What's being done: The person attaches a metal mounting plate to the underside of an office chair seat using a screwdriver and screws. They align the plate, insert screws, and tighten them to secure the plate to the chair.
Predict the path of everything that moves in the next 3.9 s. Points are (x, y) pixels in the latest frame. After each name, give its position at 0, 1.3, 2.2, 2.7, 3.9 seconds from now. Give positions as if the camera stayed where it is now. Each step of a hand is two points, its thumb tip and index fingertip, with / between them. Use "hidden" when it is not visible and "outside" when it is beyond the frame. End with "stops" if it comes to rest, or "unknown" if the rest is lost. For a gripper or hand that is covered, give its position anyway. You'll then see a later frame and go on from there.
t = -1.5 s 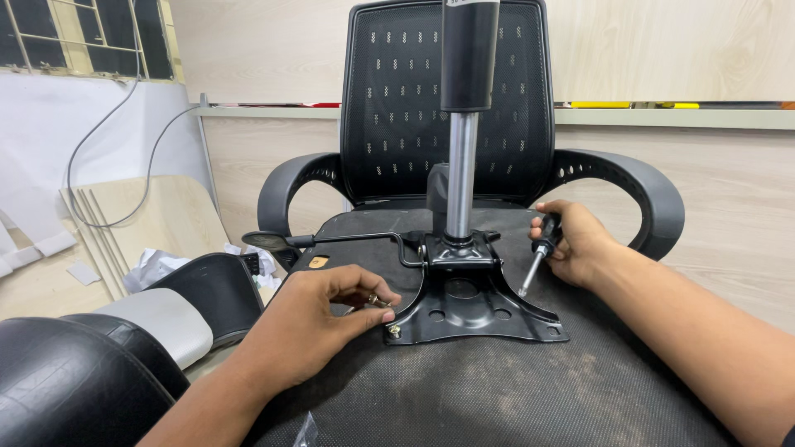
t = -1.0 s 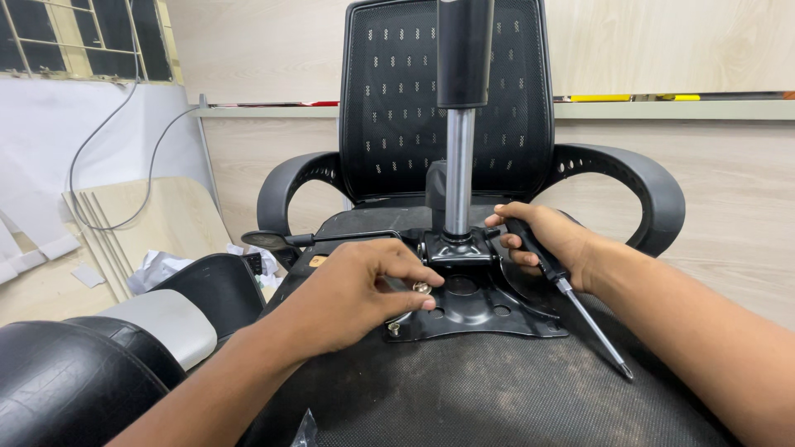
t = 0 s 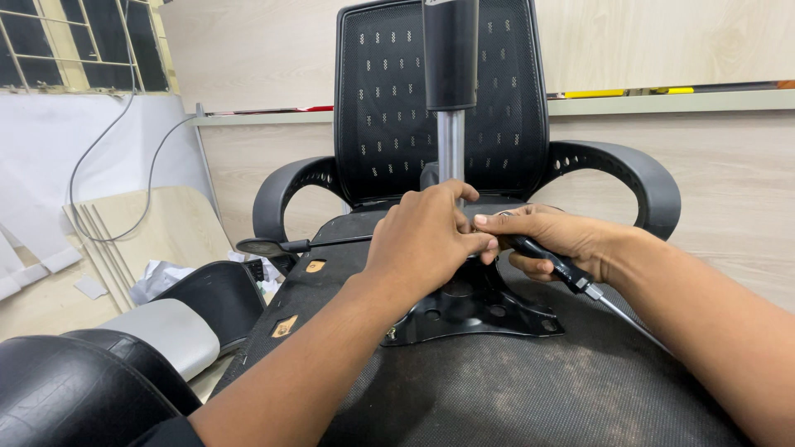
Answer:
black-handled screwdriver: (586, 287) (582, 275) (577, 269) (575, 273) (565, 263)
black metal mounting plate with gas lift cylinder: (465, 281) (467, 278) (482, 283) (483, 278) (476, 278)
left hand: (485, 238)/(468, 199) (484, 229)/(432, 205) (476, 208)/(453, 219) (471, 210)/(451, 220) (474, 217)/(447, 219)
right hand: (486, 217)/(495, 245) (514, 210)/(513, 222) (519, 205)/(516, 221) (517, 207)/(519, 213) (516, 211)/(514, 222)

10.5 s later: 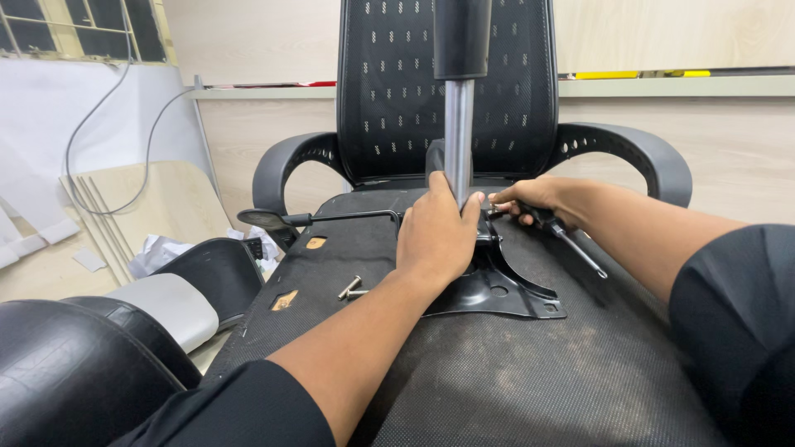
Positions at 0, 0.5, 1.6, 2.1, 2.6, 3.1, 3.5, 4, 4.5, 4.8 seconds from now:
black-handled screwdriver: (558, 230) (545, 213) (508, 134) (506, 132) (497, 135) (496, 135) (503, 135) stops
right hand: (490, 198)/(504, 214) (539, 166)/(531, 170) (508, 95)/(518, 58) (509, 90)/(518, 53) (487, 94)/(489, 56) (494, 89)/(483, 57) (496, 93)/(498, 67) (494, 88)/(496, 70) (496, 82)/(494, 65) (499, 67)/(483, 58)

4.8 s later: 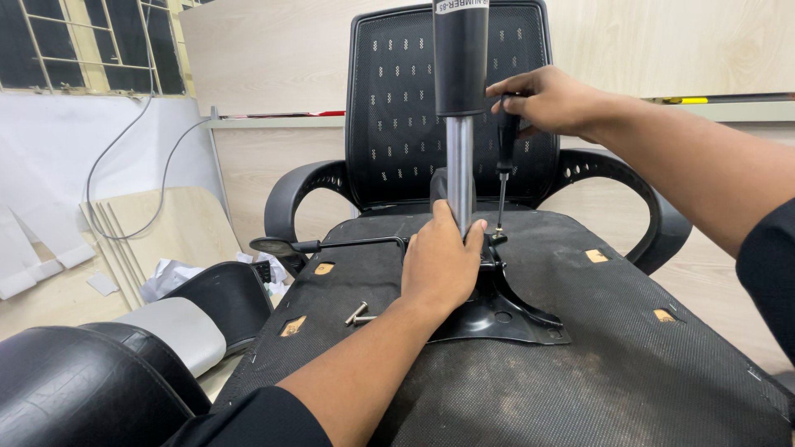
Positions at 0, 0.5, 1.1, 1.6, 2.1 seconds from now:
right hand: (498, 101)/(483, 92) (506, 107)/(495, 97) (491, 120)/(492, 114) (491, 112)/(493, 114) (497, 112)/(479, 110)

